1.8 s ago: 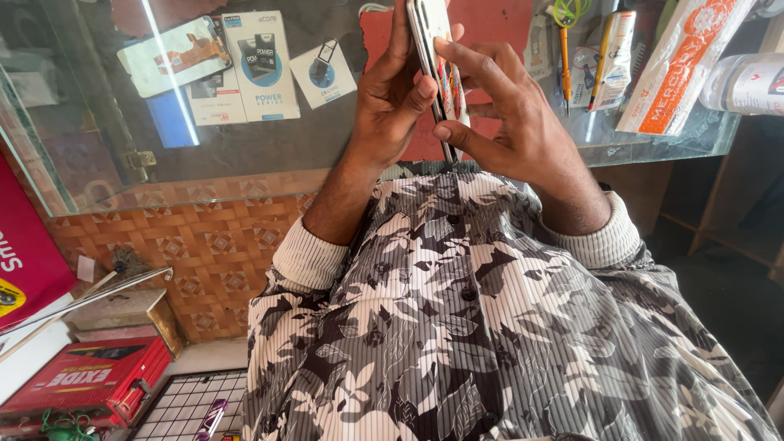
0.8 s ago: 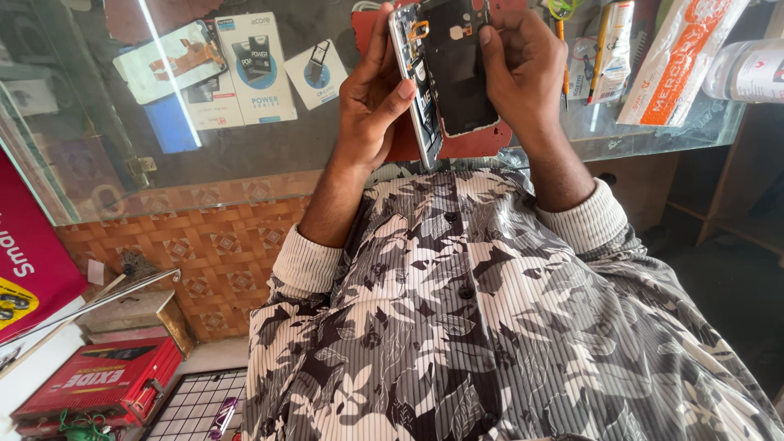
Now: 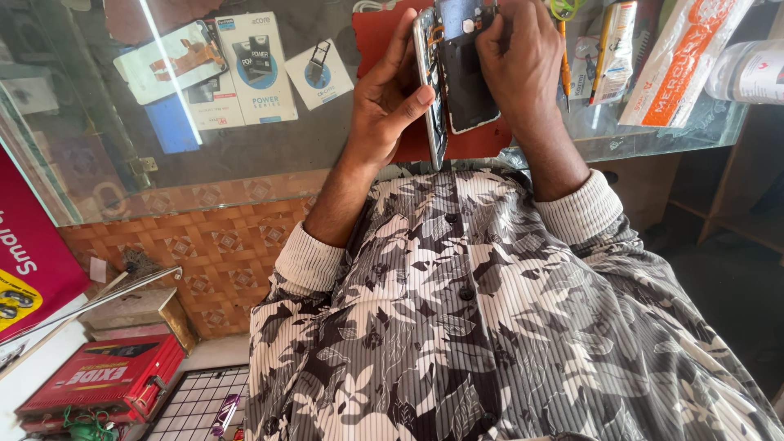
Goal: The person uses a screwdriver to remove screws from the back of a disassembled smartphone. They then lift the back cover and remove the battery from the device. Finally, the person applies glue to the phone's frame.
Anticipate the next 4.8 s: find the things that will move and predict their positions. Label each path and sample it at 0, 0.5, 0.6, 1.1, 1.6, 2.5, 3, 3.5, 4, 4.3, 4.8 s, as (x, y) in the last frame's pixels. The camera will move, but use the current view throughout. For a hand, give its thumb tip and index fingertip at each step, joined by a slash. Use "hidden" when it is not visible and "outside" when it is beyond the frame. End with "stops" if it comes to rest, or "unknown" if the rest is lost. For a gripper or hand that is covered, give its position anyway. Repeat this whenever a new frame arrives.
smartphone body with exposed battery: (430, 86) (430, 86) (430, 86) (433, 86) (410, 87) (432, 114) (430, 124) (433, 160) (436, 170) stops
phone back cover with black inner side: (469, 62) (469, 61) (470, 60) (475, 53) (479, 45) stops
left hand: (432, 94)/(407, 27) (431, 94)/(408, 22) (431, 94)/(409, 27) (432, 92)/(411, 22) (389, 75)/(385, 9) (460, 119)/(460, 114) (447, 123)/(457, 110) (411, 157)/(454, 107) (420, 163)/(470, 123) (421, 157)/(470, 127) (446, 150)/(474, 132)
right hand: (496, 11)/(504, 7) (495, 4)/(505, 5) (497, 2)/(507, 1) outside outside (491, 87)/(486, 83) (485, 94)/(493, 87) (484, 121)/(489, 118) (472, 135)/(476, 130) (469, 130)/(470, 124) (469, 126)/(478, 115)

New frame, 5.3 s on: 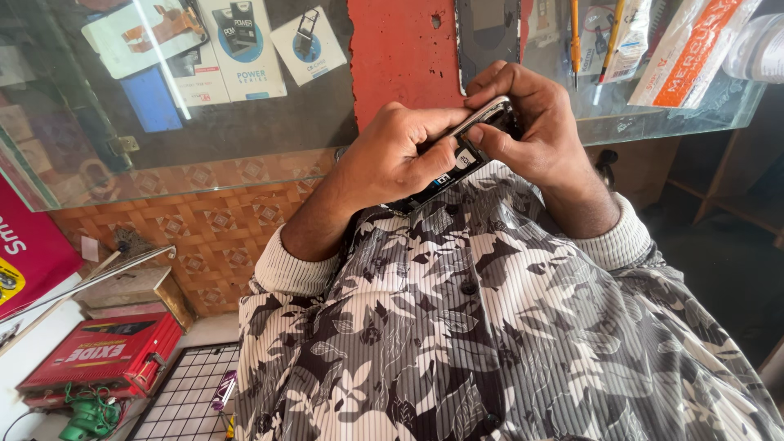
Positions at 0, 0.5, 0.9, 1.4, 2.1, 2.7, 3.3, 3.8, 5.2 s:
left hand: (455, 144)/(476, 129) (452, 143)/(478, 124) (465, 141)/(480, 120) (467, 141)/(482, 116) (461, 150)/(484, 120) (458, 157)/(462, 151) (457, 158)/(474, 140) (453, 153)/(446, 159) (448, 143)/(471, 126)
right hand: (474, 132)/(477, 105) (474, 133)/(481, 110) (480, 132)/(481, 111) (480, 126)/(486, 113) (480, 131)/(487, 114) (480, 117)/(493, 117) (494, 116)/(492, 116) (471, 141)/(484, 113) (463, 140)/(477, 114)

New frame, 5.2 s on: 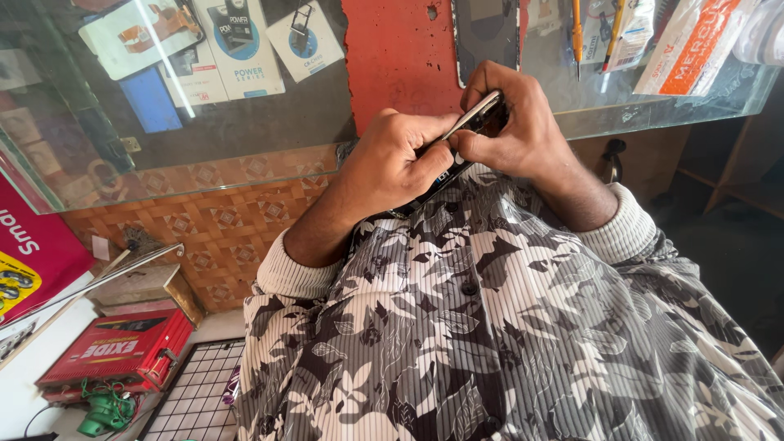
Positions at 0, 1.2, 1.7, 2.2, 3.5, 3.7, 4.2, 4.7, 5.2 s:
smartphone body with exposed battery: (446, 153) (448, 150) (449, 151) (449, 151) (450, 152) (449, 150) (449, 153) (449, 150) (419, 99)
left hand: (446, 142)/(469, 124) (447, 151)/(455, 122) (445, 157)/(454, 120) (444, 157)/(456, 126) (448, 159)/(462, 120) (448, 153)/(456, 129) (462, 147)/(457, 148) (453, 150)/(454, 139) (381, 77)/(386, 61)
right hand: (462, 138)/(476, 111) (487, 134)/(476, 114) (483, 134)/(479, 111) (485, 136)/(479, 111) (483, 136)/(478, 112) (481, 131)/(476, 113) (481, 134)/(476, 115) (488, 127)/(479, 114) (478, 59)/(467, 65)

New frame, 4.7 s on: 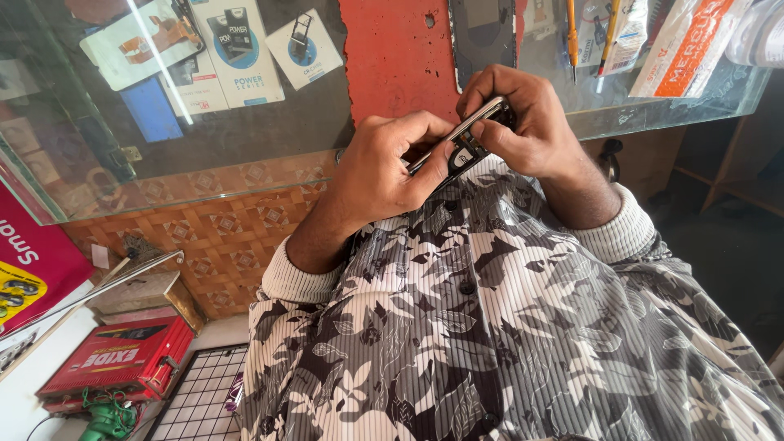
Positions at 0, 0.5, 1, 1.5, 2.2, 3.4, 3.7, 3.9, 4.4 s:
smartphone body with exposed battery: (446, 152) (415, 101) (377, 95) (404, 103) (452, 117) (472, 125) stops
phone back cover with black inner side: (483, 21) (483, 21) (478, 11) outside outside stops
left hand: (450, 151)/(451, 140) (377, 80)/(382, 63) (337, 69)/(341, 67) (362, 79)/(364, 67) (418, 145)/(405, 117) (436, 157)/(429, 138) (434, 156)/(423, 138) (433, 162)/(422, 140) (438, 154)/(428, 136)
right hand: (484, 128)/(475, 115) (474, 61)/(463, 67) (476, 59)/outside outside (464, 117)/(504, 66) (490, 117)/(520, 83) (497, 111)/(514, 85) (498, 116)/(516, 87) (505, 106)/(517, 84)

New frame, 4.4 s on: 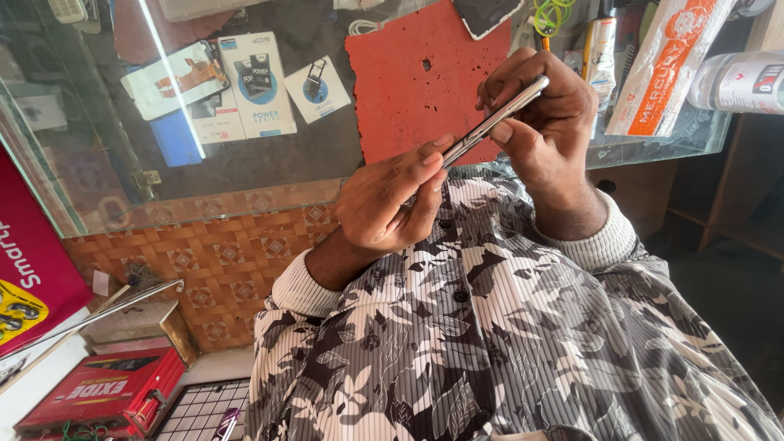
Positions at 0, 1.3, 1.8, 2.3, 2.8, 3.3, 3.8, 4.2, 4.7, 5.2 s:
smartphone body with exposed battery: (472, 138) (476, 141) (481, 143) (478, 144) (465, 145) (458, 147) (456, 146) (457, 145) (450, 151) (449, 150)
left hand: (439, 165)/(431, 146) (441, 174)/(435, 154) (444, 180)/(441, 159) (405, 116)/(474, 120) (427, 120)/(490, 126) (429, 118)/(490, 127) (426, 115)/(488, 125) (425, 116)/(486, 124) (421, 109)/(483, 123) (421, 110)/(480, 122)
right hand: (496, 124)/(506, 108) (501, 127)/(509, 108) (509, 128)/(512, 105) (492, 106)/(498, 85) (491, 105)/(466, 78) (488, 121)/(469, 84) (484, 119)/(465, 77) (486, 119)/(466, 75) (474, 121)/(459, 81) (469, 119)/(457, 77)

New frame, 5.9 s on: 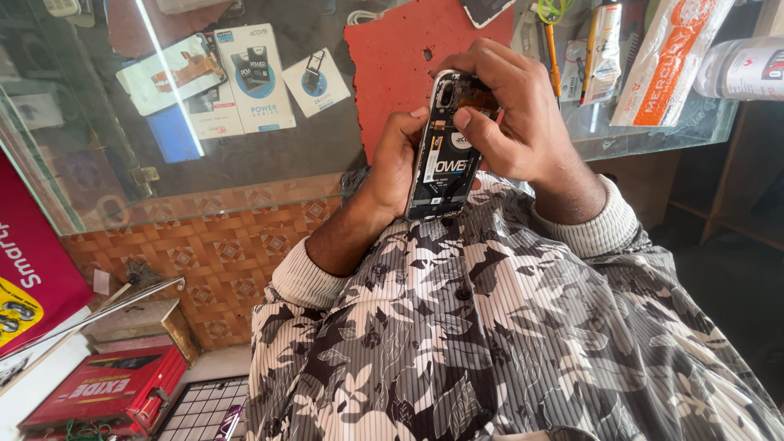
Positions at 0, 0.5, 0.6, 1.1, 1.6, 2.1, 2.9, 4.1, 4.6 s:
smartphone body with exposed battery: (448, 146) (447, 145) (446, 145) (451, 142) (451, 143) (451, 143) (442, 118) (439, 115) (444, 119)
left hand: (416, 108)/(474, 120) (420, 101)/(471, 116) (419, 102)/(472, 114) (418, 118)/(468, 133) (417, 124)/(463, 136) (409, 110)/(467, 127) (391, 82)/(469, 92) (396, 105)/(453, 104) (402, 109)/(455, 111)
right hand: (462, 123)/(454, 77) (458, 121)/(458, 70) (455, 128)/(457, 74) (460, 116)/(467, 81) (466, 118)/(468, 81) (465, 114)/(459, 68) (544, 57)/(484, 37) (466, 85)/(482, 80) (473, 79)/(490, 80)

